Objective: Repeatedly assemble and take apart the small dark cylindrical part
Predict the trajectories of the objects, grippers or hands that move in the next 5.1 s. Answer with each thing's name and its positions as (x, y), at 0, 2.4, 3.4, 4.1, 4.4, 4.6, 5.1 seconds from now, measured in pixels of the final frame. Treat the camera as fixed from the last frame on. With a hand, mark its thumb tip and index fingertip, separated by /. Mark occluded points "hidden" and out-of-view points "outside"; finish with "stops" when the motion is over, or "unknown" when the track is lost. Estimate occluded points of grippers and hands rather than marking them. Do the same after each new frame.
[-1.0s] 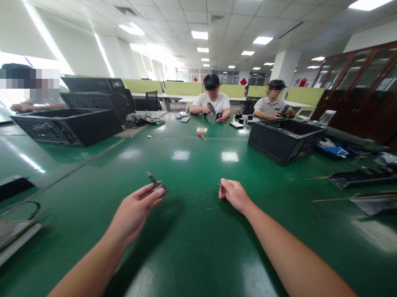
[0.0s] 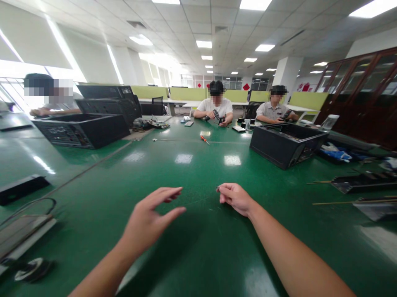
small dark cylindrical part with metal shaft: (30, 269) (150, 193) (206, 197) stops
left hand: (185, 213)/(181, 192) (170, 195)/(163, 187) (207, 202)/(209, 195) stops
right hand: (218, 187)/(217, 192) (217, 191)/(215, 185) (212, 203)/(211, 198) (213, 201)/(211, 199) stops

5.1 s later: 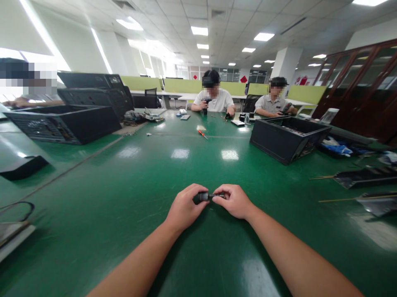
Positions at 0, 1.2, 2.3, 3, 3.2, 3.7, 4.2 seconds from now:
small dark cylindrical part with metal shaft: (205, 196) (203, 195) (202, 195) (201, 193) (201, 193) (199, 192) (199, 191)
left hand: (205, 199)/(208, 194) (204, 199)/(206, 192) (203, 198)/(205, 191) (202, 197)/(204, 190) (202, 197)/(204, 190) (200, 195)/(203, 189) (199, 194)/(202, 188)

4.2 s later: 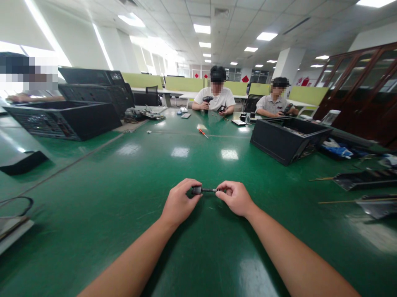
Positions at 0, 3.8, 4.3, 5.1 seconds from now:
right hand: (217, 193)/(217, 193) (221, 177)/(215, 190) (220, 179)/(214, 191) (214, 198)/(212, 181)

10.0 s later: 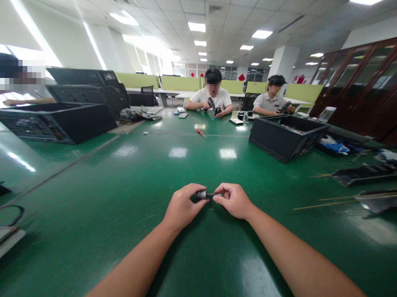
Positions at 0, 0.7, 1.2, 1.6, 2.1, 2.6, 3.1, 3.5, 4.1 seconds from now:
right hand: (214, 199)/(215, 198) (215, 198)/(216, 198) (214, 199)/(216, 198) (214, 198)/(216, 198) (215, 198)/(216, 197) (217, 196)/(218, 196) (217, 195)/(218, 195) (218, 193)/(219, 194) (219, 192)/(220, 193)

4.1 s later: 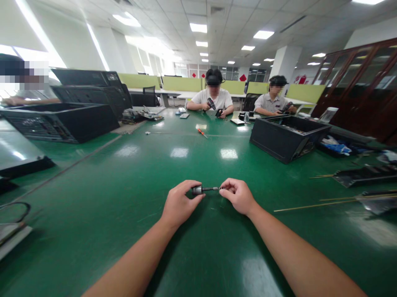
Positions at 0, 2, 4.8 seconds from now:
small dark cylindrical part with metal shaft: (199, 190) outside (105, 208)
left hand: (202, 194)/(201, 186) (189, 215)/(185, 195) (137, 201)/(131, 188)
right hand: (220, 192)/(221, 192) (218, 195)/(213, 195) (216, 196)/(211, 195)

